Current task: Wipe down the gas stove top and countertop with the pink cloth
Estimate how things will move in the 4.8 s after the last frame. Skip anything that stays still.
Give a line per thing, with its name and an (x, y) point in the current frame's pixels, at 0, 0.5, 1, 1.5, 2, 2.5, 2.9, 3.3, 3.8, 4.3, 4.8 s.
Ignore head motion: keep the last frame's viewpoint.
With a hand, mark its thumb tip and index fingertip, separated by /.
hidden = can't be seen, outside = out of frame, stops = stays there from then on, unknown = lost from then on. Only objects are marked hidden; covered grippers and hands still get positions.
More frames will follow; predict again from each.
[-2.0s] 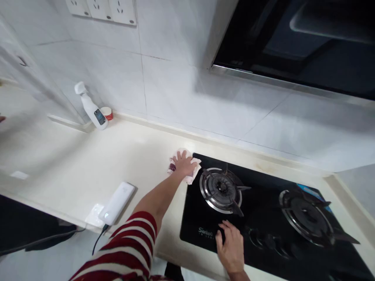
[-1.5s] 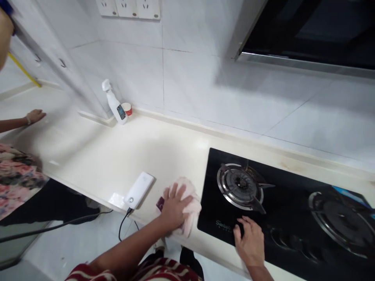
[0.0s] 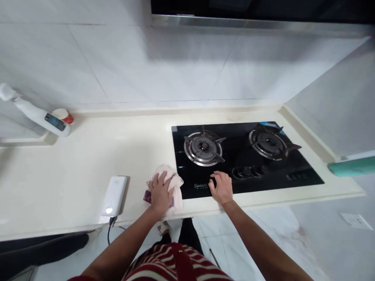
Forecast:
pink cloth: (165, 190) (196, 187) (147, 185) (171, 203) (140, 206) (171, 206) (204, 196) (203, 203) (267, 194) (257, 193) (271, 189)
left hand: (171, 187)/(172, 177) (213, 201)/(213, 189) (153, 184)/(152, 173) (181, 222)/(184, 205) (144, 217)/(146, 204) (172, 217)/(181, 209) (213, 214)/(213, 205) (178, 203)/(175, 188) (172, 189)/(167, 181) stops
right hand: (211, 180)/(210, 177) (216, 178)/(212, 176) (214, 178)/(211, 176) (214, 178)/(212, 176) (214, 176)/(212, 175) (213, 175)/(211, 174) (217, 200)/(212, 193) (190, 217)/(191, 196) (269, 192)/(269, 186) (248, 185)/(252, 179) (271, 184)/(268, 177)

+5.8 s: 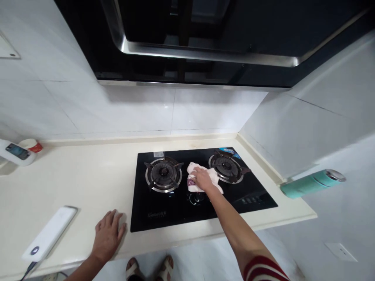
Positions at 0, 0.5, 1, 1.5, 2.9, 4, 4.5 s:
pink cloth: (203, 178) (193, 187) (176, 214) (182, 210) (223, 187) hidden (204, 180)
right hand: (194, 178)/(192, 176) (185, 187)/(182, 184) (160, 220)/(159, 218) (169, 217)/(172, 206) (208, 185)/(205, 178) unknown

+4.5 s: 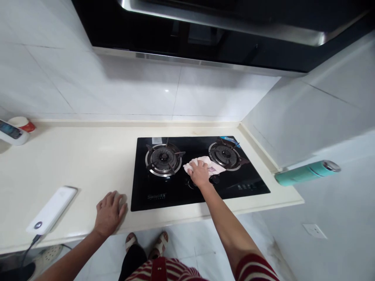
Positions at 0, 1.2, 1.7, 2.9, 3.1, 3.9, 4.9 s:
pink cloth: (203, 166) (237, 191) (226, 201) (204, 184) (205, 190) (241, 190) (122, 224)
left hand: (123, 204)/(121, 197) (123, 204)/(121, 196) (124, 203)/(122, 195) (123, 204)/(123, 196) (124, 204)/(123, 196) (124, 204)/(122, 196) (114, 209)/(117, 199)
right hand: (190, 168)/(191, 163) (244, 184)/(243, 185) (216, 193)/(220, 187) (192, 172)/(197, 168) (199, 188)/(206, 179) (241, 191)/(246, 190) (107, 253)/(112, 238)

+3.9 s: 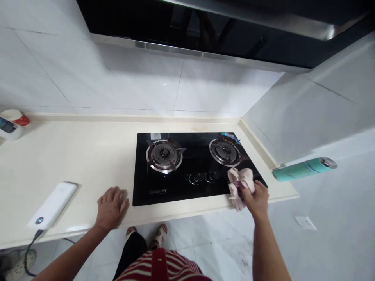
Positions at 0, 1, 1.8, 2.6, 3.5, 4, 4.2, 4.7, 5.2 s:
pink cloth: (240, 186) (124, 218) (130, 209) (102, 179) (110, 194) (126, 178) (130, 185) (113, 207) (108, 182)
left hand: (125, 199)/(123, 192) (116, 204)/(118, 195) (118, 211)/(119, 195) (114, 178)/(111, 167) (119, 184)/(120, 178) (139, 179)/(141, 172) (142, 189)/(145, 183) (116, 217)/(121, 210) (122, 184)/(117, 171)
right hand: (241, 187)/(245, 185) (109, 246)/(114, 232) (173, 195)/(174, 191) (166, 198)/(170, 190) stops

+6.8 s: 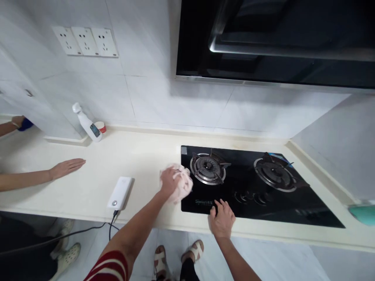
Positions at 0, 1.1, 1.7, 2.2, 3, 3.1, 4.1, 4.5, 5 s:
pink cloth: hidden (166, 211) (185, 208) (198, 199) (217, 192) (219, 189) (236, 174) (241, 173) (263, 186)
right hand: (214, 208)/(215, 202) (207, 204)/(205, 199) (194, 204)/(192, 200) (189, 191)/(190, 183) (229, 181)/(228, 178) (228, 177)/(228, 174) (228, 170)/(230, 164) (237, 171)/(237, 163) (266, 184)/(264, 177)

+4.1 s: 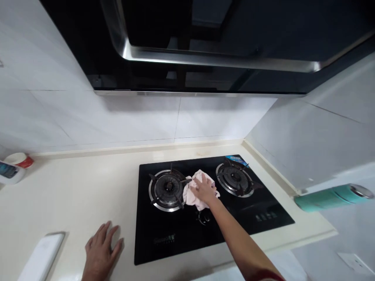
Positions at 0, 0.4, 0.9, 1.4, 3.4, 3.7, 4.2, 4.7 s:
pink cloth: (200, 190) (204, 188) (226, 200) (216, 205) (236, 186) (211, 190) (199, 207) (194, 214)
right hand: (192, 188)/(194, 179) (200, 187)/(200, 178) (228, 197)/(226, 188) (218, 214)/(208, 203) (233, 188)/(243, 179) (207, 192)/(213, 185) (191, 215)/(192, 204) (184, 224)/(186, 213)

